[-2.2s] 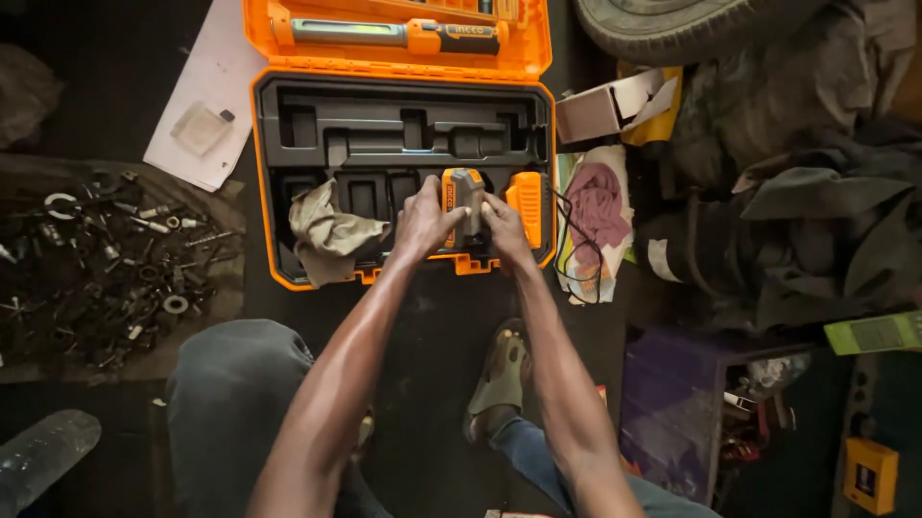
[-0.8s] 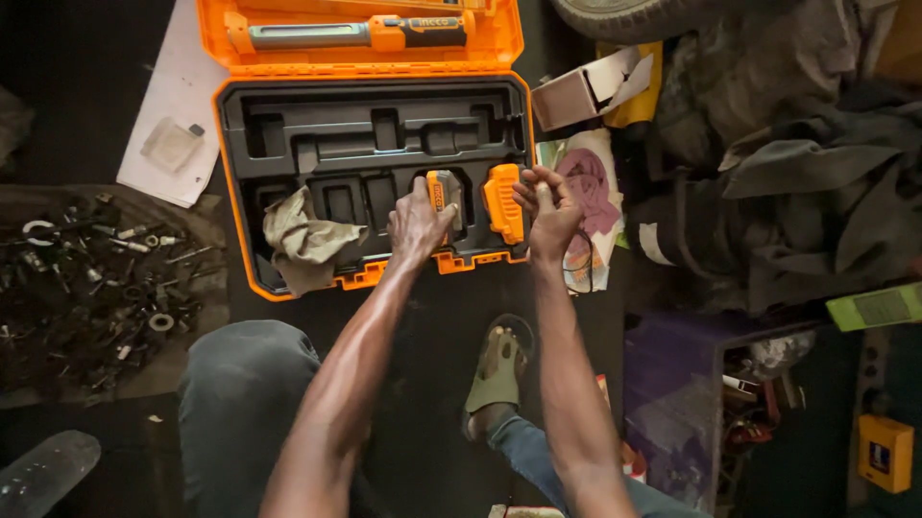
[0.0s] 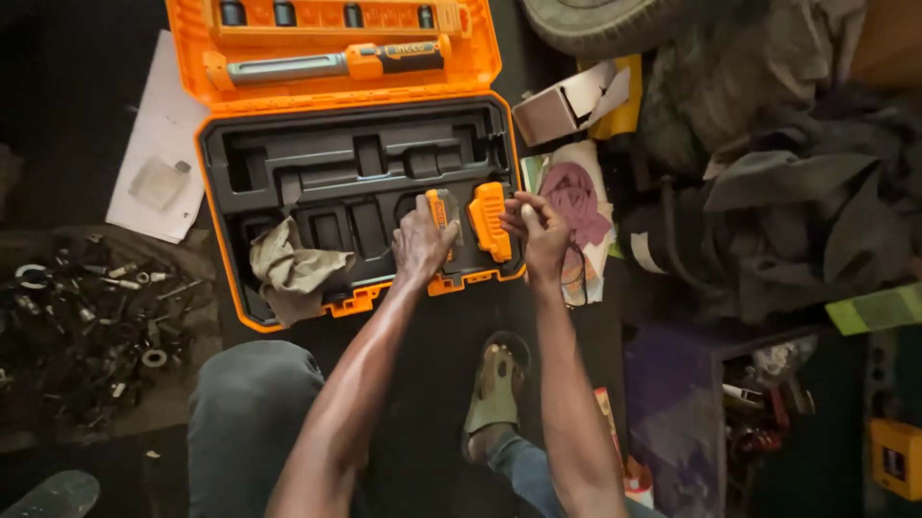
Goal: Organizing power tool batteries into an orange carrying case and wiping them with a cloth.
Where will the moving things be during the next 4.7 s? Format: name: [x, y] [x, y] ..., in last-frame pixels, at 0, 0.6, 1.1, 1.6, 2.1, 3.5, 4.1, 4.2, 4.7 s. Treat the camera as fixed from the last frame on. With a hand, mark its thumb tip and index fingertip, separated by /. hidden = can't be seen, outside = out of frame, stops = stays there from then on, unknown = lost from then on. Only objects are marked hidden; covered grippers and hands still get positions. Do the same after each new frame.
beige cloth rag: [292, 269] [292, 269] [292, 269] [292, 269] [292, 269] [378, 194] [342, 158] [332, 144] [346, 156]
left hand: [454, 217]/[429, 200] [433, 199]/[427, 222] [421, 197]/[426, 229] [425, 193]/[436, 225] [357, 78]/[355, 88] [321, 139]/[362, 143] [274, 109]/[269, 94] [286, 124]/[272, 95] [306, 111]/[309, 105]
right hand: [528, 205]/[519, 194] [526, 204]/[517, 194] [527, 202]/[518, 191] [533, 193]/[525, 179] [368, 275]/[365, 269] [370, 218]/[350, 209] [578, 167]/[559, 162] [552, 179]/[544, 178] [478, 225]/[513, 193]

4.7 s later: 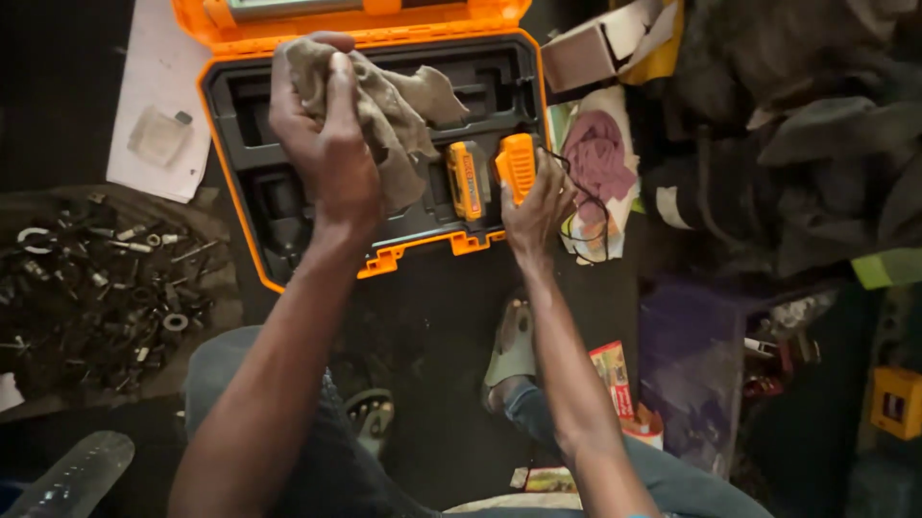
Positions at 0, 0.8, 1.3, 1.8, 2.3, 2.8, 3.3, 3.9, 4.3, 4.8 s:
orange and gray battery pack: [468, 180] [448, 177] [453, 174] [465, 182] [461, 177] [421, 89] outside [334, 6] [423, 14] [423, 14]
beige cloth rag: [379, 112] [393, 112] [380, 105] [414, 96] [358, 73] [227, 49] outside [8, 195] [35, 182] [333, 116]
left hand: [342, 60]/[346, 53] [363, 63]/[366, 59] [352, 69]/[355, 65] [395, 57]/[392, 52] [317, 29]/[318, 32] [105, 6]/outside outside outside outside [285, 61]/[290, 60]
right hand: [501, 187]/[541, 153] [436, 192]/[468, 148] [449, 187]/[471, 151] [509, 181]/[538, 159] [454, 194]/[489, 157] [459, 109]/[457, 57] [400, 14]/outside [393, 33]/[375, 0] [390, 60]/outside [516, 128]/[528, 110]

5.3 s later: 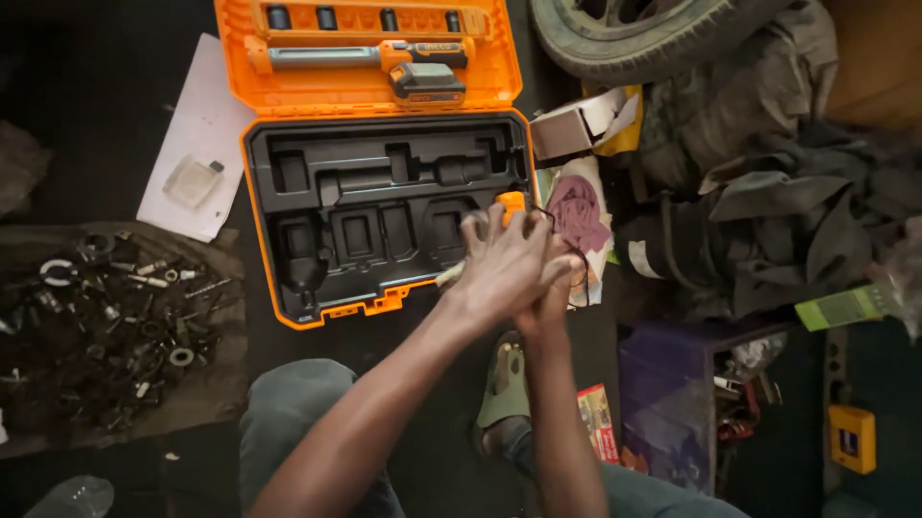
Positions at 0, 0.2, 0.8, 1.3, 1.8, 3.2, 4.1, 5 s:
orange battery charger: [510, 209] [510, 209] [522, 218] [611, 260] [603, 284] [608, 311] [589, 285] [718, 326]
beige cloth rag: [458, 270] [535, 274] [548, 296] [563, 319] [650, 295] [632, 259] [593, 348] [695, 389]
left hand: [572, 262]/[546, 223] [512, 185]/[494, 162] [479, 168]/[469, 168] [561, 221]/[539, 217] [556, 241]/[535, 234] [563, 255]/[579, 231] [535, 228]/[533, 198] [533, 315]/[543, 264]
right hand: [575, 241]/[539, 217] [564, 244]/[558, 260] [508, 237]/[549, 220] [601, 284]/[586, 263] [704, 304]/[698, 298] [641, 256]/[643, 250] [592, 364]/[607, 339] [705, 419]/[726, 404]

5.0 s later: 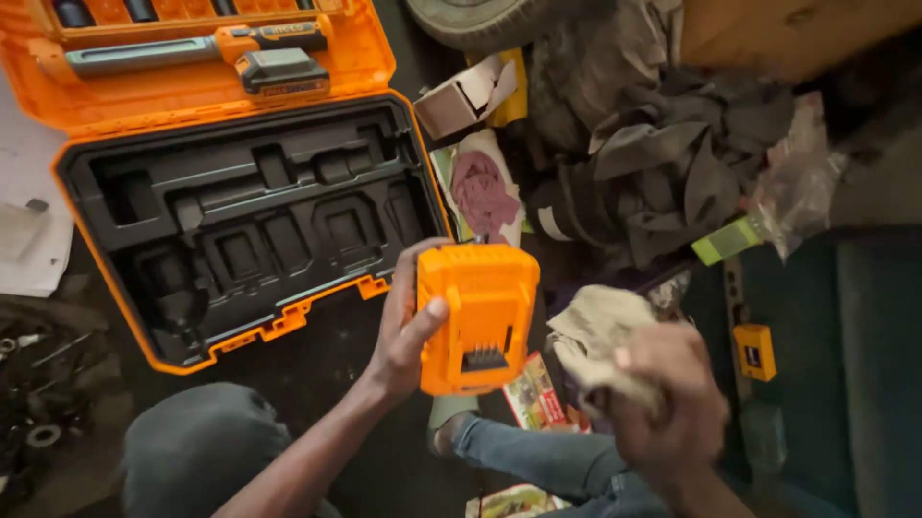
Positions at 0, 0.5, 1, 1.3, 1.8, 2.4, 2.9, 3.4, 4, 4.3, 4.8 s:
orange battery charger: [477, 318] [486, 322] [488, 317] [475, 304] [451, 302] [445, 285] [456, 290] [457, 294] [455, 302] [460, 312] [458, 309]
beige cloth rag: [605, 342] [557, 315] [547, 334] [550, 341] outside outside [522, 377] [486, 376] [591, 328] [543, 333] [538, 348]
left hand: [440, 300]/[448, 244] [462, 309]/[461, 254] [450, 281]/[455, 244] [433, 271]/[438, 240] [403, 266]/[412, 230] [392, 256]/[395, 218] [405, 259]/[408, 226] [401, 271]/[408, 234] [388, 273]/[410, 233] [402, 281]/[421, 239] [421, 301]/[420, 236]
right hand: [618, 370]/[634, 352] [536, 362]/[539, 334] [510, 394]/[508, 377] [530, 388]/[521, 388] [542, 515]/[535, 495] outside [502, 441]/[498, 413] [473, 426]/[451, 402] [565, 362]/[586, 341] [516, 390]/[520, 366] [504, 385]/[523, 360]

